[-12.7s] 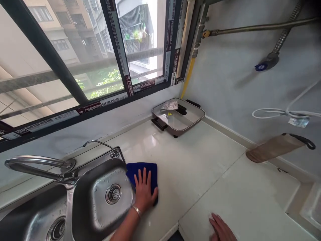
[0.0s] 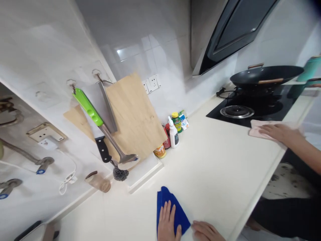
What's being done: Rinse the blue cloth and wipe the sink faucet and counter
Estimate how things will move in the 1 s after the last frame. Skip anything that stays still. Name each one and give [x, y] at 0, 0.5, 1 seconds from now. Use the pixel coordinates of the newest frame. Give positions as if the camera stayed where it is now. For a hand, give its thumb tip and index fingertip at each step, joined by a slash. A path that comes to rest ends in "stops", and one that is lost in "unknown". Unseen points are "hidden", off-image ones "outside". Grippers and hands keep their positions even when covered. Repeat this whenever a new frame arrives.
blue cloth: [171, 211] [168, 181] hidden
left hand: [179, 226]/[175, 207] [171, 191]/[171, 178] unknown

